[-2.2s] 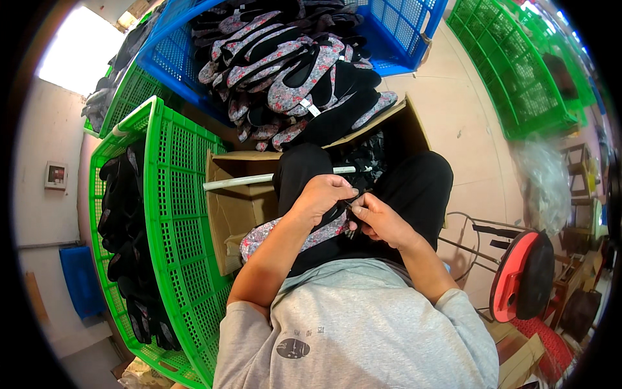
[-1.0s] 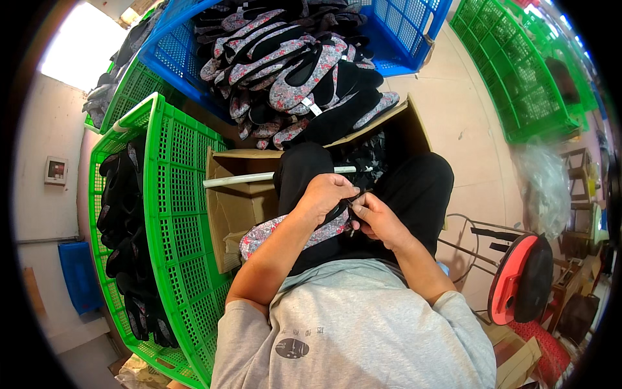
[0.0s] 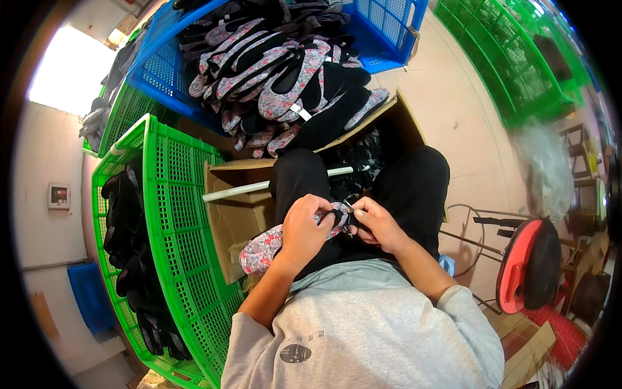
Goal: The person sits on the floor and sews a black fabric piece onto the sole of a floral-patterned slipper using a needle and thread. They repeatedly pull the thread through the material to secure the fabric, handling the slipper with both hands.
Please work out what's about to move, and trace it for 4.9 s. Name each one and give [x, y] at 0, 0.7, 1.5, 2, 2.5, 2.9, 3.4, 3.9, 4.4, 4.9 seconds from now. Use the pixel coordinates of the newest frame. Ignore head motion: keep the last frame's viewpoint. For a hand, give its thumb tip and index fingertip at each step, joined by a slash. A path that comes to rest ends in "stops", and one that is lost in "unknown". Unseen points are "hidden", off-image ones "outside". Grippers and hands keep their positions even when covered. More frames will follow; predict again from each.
black slipper with floral lining: [280, 240] [284, 237] [285, 237] [280, 237] [279, 239] [275, 238] [279, 241] [279, 240] [280, 239] [306, 244]
small thread snips: [351, 209] [351, 228] [362, 212] [366, 183] [372, 185] [360, 205] [334, 213] [334, 212] [338, 212] [341, 215]
left hand: [328, 217]/[326, 210] [334, 224]/[333, 227] [335, 231]/[334, 234] [328, 225]/[326, 228] [327, 216]/[326, 217] [327, 213]/[344, 202] [318, 199]/[328, 191] [319, 197]/[327, 190] [320, 197]/[328, 190] [320, 201]/[332, 193]
right hand: [357, 210]/[352, 214] [358, 225]/[353, 226] [354, 219]/[350, 210] [360, 187]/[356, 180] [365, 188]/[366, 182] [364, 206]/[358, 201] [332, 226]/[336, 212] [330, 221]/[334, 211] [331, 217]/[335, 210] [339, 218]/[337, 211]

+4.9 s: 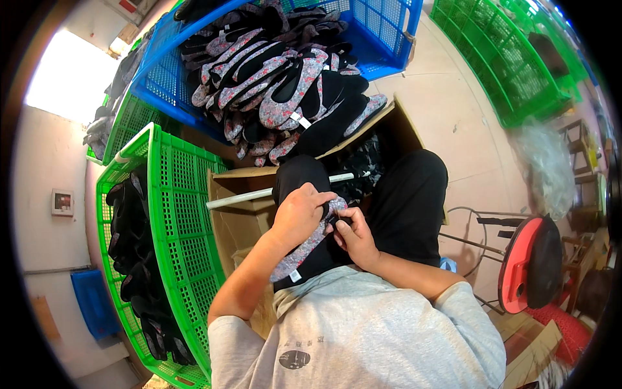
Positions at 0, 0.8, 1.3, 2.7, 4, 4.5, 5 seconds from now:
black slipper with floral lining: [307, 248] [316, 250] [317, 249] stops
small thread snips: [341, 220] [341, 215] [341, 212] [352, 197] [344, 204] stops
right hand: [339, 222]/[337, 215] [339, 222]/[340, 213] [338, 219]/[340, 211] [340, 200]/[340, 197] [341, 210]/[344, 204] stops

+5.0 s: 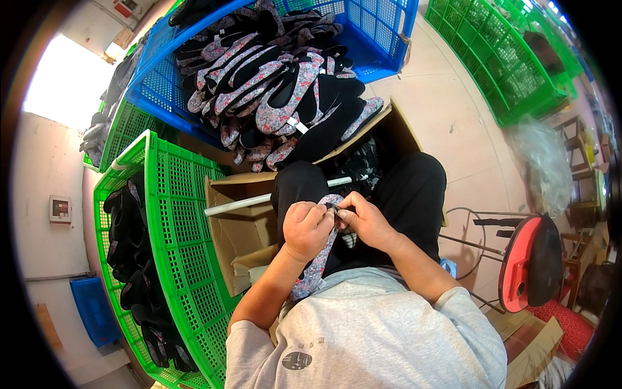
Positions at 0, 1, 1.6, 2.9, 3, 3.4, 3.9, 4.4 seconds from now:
black slipper with floral lining: [322, 257] [330, 247] [342, 238] [327, 254] [327, 253] [280, 257] [294, 208] [291, 209]
small thread snips: [340, 210] [349, 192] [356, 173] [345, 214] [342, 214] [338, 242] [357, 209] [353, 218]
left hand: [330, 217]/[332, 214] [331, 206]/[324, 195] [328, 201]/[325, 173] [300, 240]/[329, 236] [295, 241]/[327, 236] [230, 246]/[247, 233] [238, 237]/[238, 231] [301, 216]/[299, 210]
right hand: [340, 213]/[341, 210] [346, 205]/[346, 180] [354, 183]/[346, 171] [331, 229]/[326, 222] [329, 230]/[325, 223] [330, 256]/[319, 247] [338, 217]/[340, 214] [332, 227]/[334, 213]

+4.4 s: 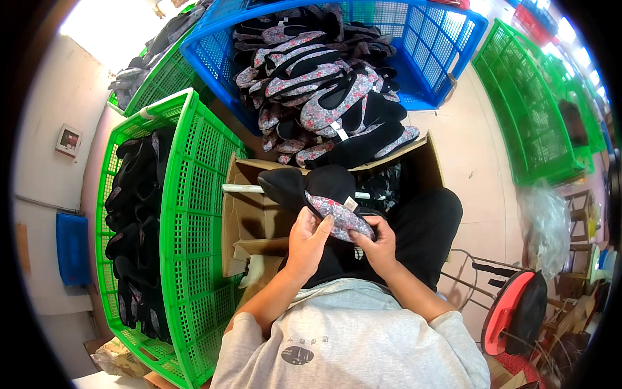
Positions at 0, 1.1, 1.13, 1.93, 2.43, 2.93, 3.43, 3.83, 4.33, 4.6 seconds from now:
black slipper with floral lining: [321, 206] [347, 221] [347, 219] [326, 205] [324, 199] [323, 191] [323, 194] [324, 198] [329, 192] [335, 194]
small thread snips: [374, 230] hidden hidden hidden [341, 173] [343, 168] [342, 177] [341, 198] [343, 198] [371, 186]
left hand: [330, 215]/[329, 209] [321, 218]/[330, 222] [320, 218]/[328, 222] [309, 206]/[308, 205] [325, 217]/[314, 208] [323, 209]/[313, 200] [320, 213]/[312, 211] [298, 206]/[300, 205] [328, 217]/[325, 200] [329, 219]/[326, 202]
right hand: [353, 233]/[358, 221] [347, 246]/[348, 228] [344, 246]/[346, 228] [322, 206]/[330, 203] [323, 181]/[325, 187] [327, 174]/[331, 178] [330, 176]/[334, 180] [328, 197]/[326, 203] [332, 202]/[331, 202] [359, 193]/[365, 175]

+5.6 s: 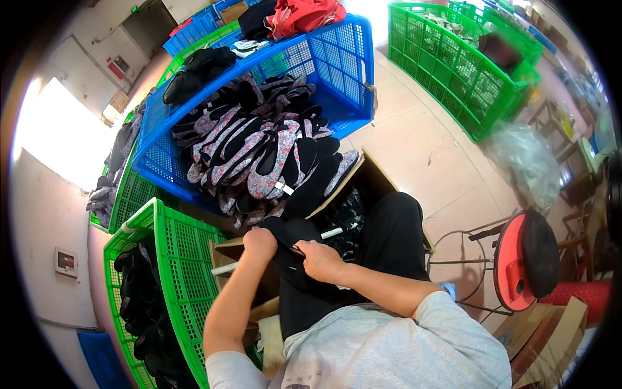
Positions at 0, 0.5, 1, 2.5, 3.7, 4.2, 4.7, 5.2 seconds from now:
black slipper with floral lining: [289, 248] [249, 240] [245, 242] [289, 280] [294, 272] [289, 263] stops
small thread snips: hidden hidden hidden hidden [331, 247] [329, 252] [329, 253] [335, 230]
left hand: [265, 242]/[264, 243] [320, 156]/[389, 103] [324, 144]/[397, 88] [249, 264]/[244, 240] [247, 257]/[244, 256] [311, 274]/[300, 270] [306, 270]/[301, 270] [302, 270]/[299, 269]
right hand: [307, 257]/[298, 248] [314, 263]/[302, 254] [321, 261]/[310, 252] [334, 280]/[319, 275] [317, 249]/[314, 248] [318, 255]/[313, 252] [318, 258]/[315, 253] [326, 238]/[318, 233]

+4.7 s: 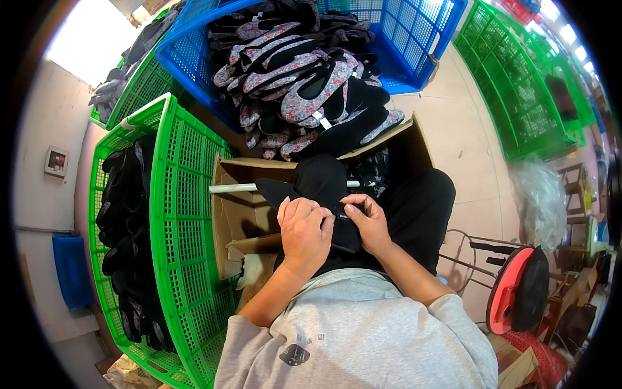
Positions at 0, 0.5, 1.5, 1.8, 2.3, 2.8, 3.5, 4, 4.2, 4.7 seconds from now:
black slipper with floral lining: [313, 201] [318, 205] [326, 219] [327, 219] [325, 216] [328, 236] [332, 243] [331, 245] [325, 245] [318, 237]
small thread snips: [360, 207] [376, 185] [338, 212] [337, 211] [372, 199] [359, 229] [361, 225] [360, 222] [361, 220] [392, 206]
left hand: [330, 218]/[327, 216] [326, 216]/[324, 215] [323, 213]/[321, 214] [323, 213]/[322, 214] [318, 215]/[317, 215] [323, 208]/[324, 209] [340, 240]/[342, 222] [336, 231]/[337, 228] [342, 224]/[340, 220] [340, 204]/[339, 203]
right hand: [346, 208]/[343, 202] [365, 189]/[354, 181] [346, 220]/[348, 210] [344, 220]/[348, 210] [355, 212]/[351, 195] [343, 247]/[338, 224] [344, 242]/[339, 221] [342, 237]/[338, 220] [344, 232]/[338, 218] [381, 209]/[367, 200]

